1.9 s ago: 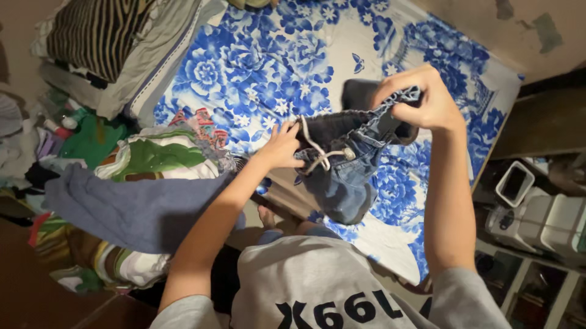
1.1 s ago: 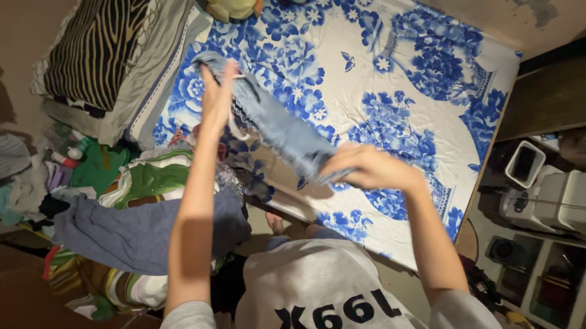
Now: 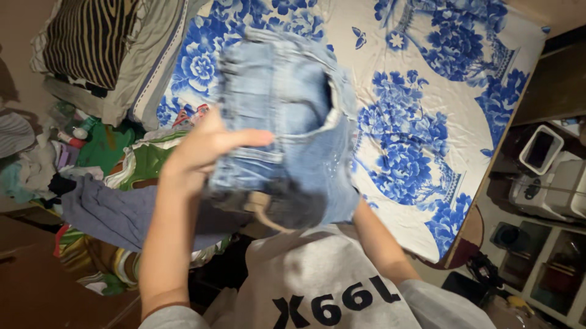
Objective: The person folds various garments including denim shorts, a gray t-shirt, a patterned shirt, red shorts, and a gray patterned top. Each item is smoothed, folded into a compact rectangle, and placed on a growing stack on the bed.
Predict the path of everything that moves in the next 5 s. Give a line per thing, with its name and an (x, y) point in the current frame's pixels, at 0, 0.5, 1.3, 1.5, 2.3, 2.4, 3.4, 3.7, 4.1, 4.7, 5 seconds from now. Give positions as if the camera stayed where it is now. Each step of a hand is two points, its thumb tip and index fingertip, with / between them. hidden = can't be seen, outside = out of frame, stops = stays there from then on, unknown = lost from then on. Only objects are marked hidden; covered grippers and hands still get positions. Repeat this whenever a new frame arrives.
light blue denim shorts: (286, 133) (285, 136) (310, 133) (300, 139) (293, 160) (282, 150) (197, 58) (190, 53) stops
blue-gray t-shirt: (119, 212) (119, 212) (119, 212) (119, 212) (119, 212) (119, 212) (119, 212) (119, 212) (109, 211) (99, 215) (127, 161)
left hand: (260, 144)/(265, 100) (233, 128)/(204, 80) (267, 124)/(286, 123) (276, 125)/(286, 123) (265, 168)/(270, 163) (258, 159)/(262, 153) (190, 78)/(174, 61) (187, 92)/(185, 81) (80, 199)/(70, 200) (101, 200)/(103, 191) (178, 147)/(124, 118)
right hand: (325, 151)/(307, 154) (333, 121)/(323, 123) (289, 183)/(283, 178) (311, 146)/(320, 123) (326, 138)/(318, 138) (314, 133)/(309, 129) (213, 85)/(228, 66) (219, 122)/(214, 119) (188, 189)/(184, 188) (163, 194)/(152, 184) (192, 91)/(174, 79)

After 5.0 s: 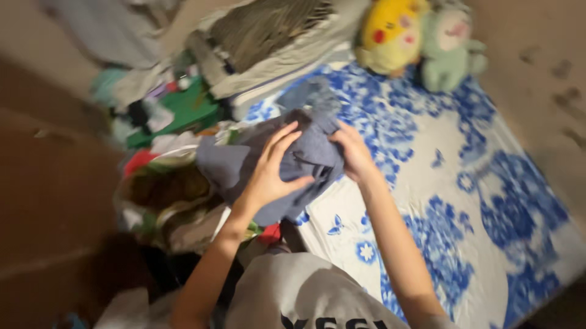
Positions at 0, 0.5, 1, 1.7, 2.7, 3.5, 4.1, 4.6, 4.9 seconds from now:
blue-gray t-shirt: (284, 164) (411, 190) (441, 180) (373, 155) (166, 190) (197, 193) (218, 208) (219, 204) (216, 203)
left hand: (306, 174)/(295, 132) (405, 174)/(410, 162) (443, 151)/(439, 150) (400, 123)/(399, 87) outside (88, 268)/(86, 260) (134, 223)/(148, 225) (123, 237)/(133, 236) (120, 238)/(132, 238)
right hand: (332, 139)/(323, 123) (414, 180)/(429, 131) (479, 211)/(501, 171) (414, 134)/(412, 113) (341, 33)/(341, 2) (292, 160)/(274, 155) (254, 124)/(263, 131) (288, 114)/(288, 117) (295, 114)/(292, 117)

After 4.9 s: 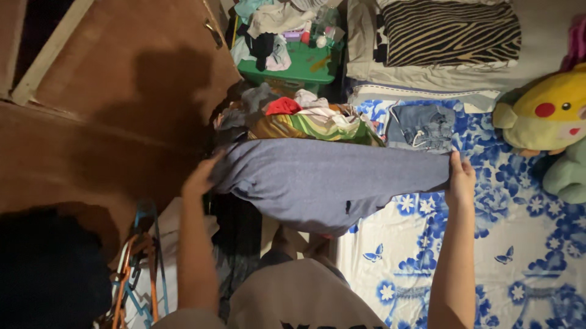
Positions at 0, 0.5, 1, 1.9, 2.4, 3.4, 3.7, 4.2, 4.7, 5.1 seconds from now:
blue-gray t-shirt: (320, 181) (312, 176) (299, 164) (305, 182) (309, 193) (319, 181) (317, 173) (316, 169) (315, 167) (324, 170)
left hand: (219, 152)/(225, 158) (161, 130)/(149, 102) (166, 104)/(163, 103) (250, 197)/(259, 198) (225, 229)/(224, 230) (277, 222)/(275, 211) (252, 195)/(249, 193) (212, 184)/(216, 177) (241, 166)/(251, 170) (232, 165)/(225, 168)
right hand: (457, 153)/(448, 153) (472, 160)/(480, 156) (456, 143)/(458, 137) (376, 214)/(366, 212) (391, 258)/(389, 262) (443, 228)/(441, 224) (445, 222)/(440, 216) (449, 177)/(446, 179) (398, 182)/(389, 185) (420, 197)/(426, 187)

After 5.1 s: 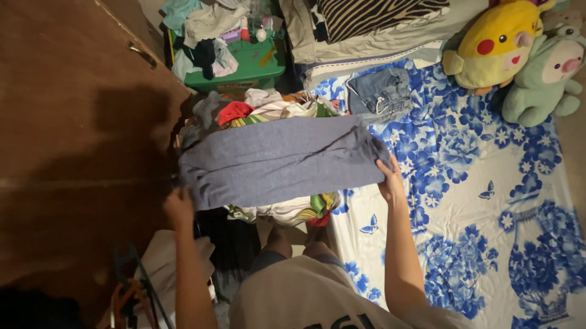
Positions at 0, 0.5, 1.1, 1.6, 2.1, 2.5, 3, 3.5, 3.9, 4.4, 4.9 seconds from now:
blue-gray t-shirt: (279, 162) (256, 160) (226, 158) (244, 155) (284, 154) (284, 153) (266, 167) (258, 171) (261, 169) (260, 170) (271, 156)
left hand: (186, 183)/(181, 188) (162, 188)/(146, 170) (96, 199)/(65, 162) (151, 193)/(117, 139) (318, 174)/(321, 151) (240, 196)/(222, 182) (230, 201)/(216, 187) (215, 217)/(210, 213) (225, 194)/(220, 192) (217, 210)/(219, 205) (228, 145)/(217, 147)
right hand: (377, 161)/(381, 149) (342, 156)/(349, 152) (285, 162)/(289, 138) (256, 172)/(254, 147) (334, 160)/(334, 147) (342, 162)/(345, 143) (229, 130)/(229, 120) (219, 114)/(224, 112) (216, 115)/(224, 114) (207, 116)/(213, 111) (310, 126)/(303, 117)

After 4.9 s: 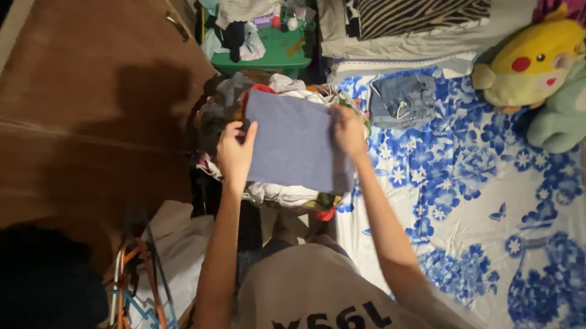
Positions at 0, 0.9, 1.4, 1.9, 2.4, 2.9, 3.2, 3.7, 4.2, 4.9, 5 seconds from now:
blue-gray t-shirt: (295, 142) (371, 152) (445, 250) (434, 261) (440, 267) (439, 264) (440, 240) (454, 173) (440, 156) stops
green, white and brown marble-patterned shirt: (288, 196) (288, 196) (288, 196) (288, 196) (288, 196) (288, 196) (288, 196) (288, 196) (288, 196) (350, 157) (350, 153)
left hand: (254, 125)/(243, 126) (408, 194)/(401, 190) outside (477, 209)/(469, 197) (516, 219)/(510, 214) (434, 250)/(436, 238) (433, 216)/(432, 213) (421, 158)/(432, 145) (423, 176)/(425, 171) (339, 116)/(330, 102) (342, 123)/(337, 107)
right hand: (337, 117)/(332, 107) (378, 174)/(369, 166) (467, 278)/(458, 261) (468, 294)/(460, 273) (462, 291)/(454, 269) (472, 287)/(462, 265) (510, 269)/(500, 248) (523, 200)/(511, 183) (442, 188)/(431, 186) (378, 122)/(371, 112) (364, 122)/(359, 105)

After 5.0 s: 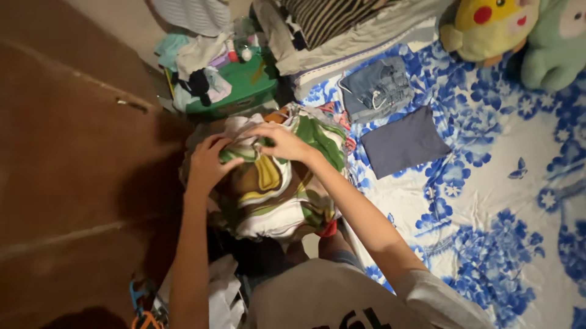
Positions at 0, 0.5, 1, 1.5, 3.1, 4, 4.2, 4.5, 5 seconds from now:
green, white and brown marble-patterned shirt: (270, 178) (275, 160) (269, 170) (322, 116) (448, 25) (377, 65) (332, 155) (247, 170) (269, 172)
left hand: (237, 158)/(228, 143) (222, 166)/(211, 151) (227, 158)/(197, 122) (216, 182)/(212, 168) (366, 62)/(354, 13) outside outside (110, 93)/(126, 83) (188, 208)/(201, 204)
right hand: (261, 149)/(248, 135) (258, 99)/(254, 94) (212, 162)/(173, 118) outside outside (553, 249)/(560, 235) (403, 326)/(393, 301) (213, 318)/(212, 315) (256, 249)/(248, 241)

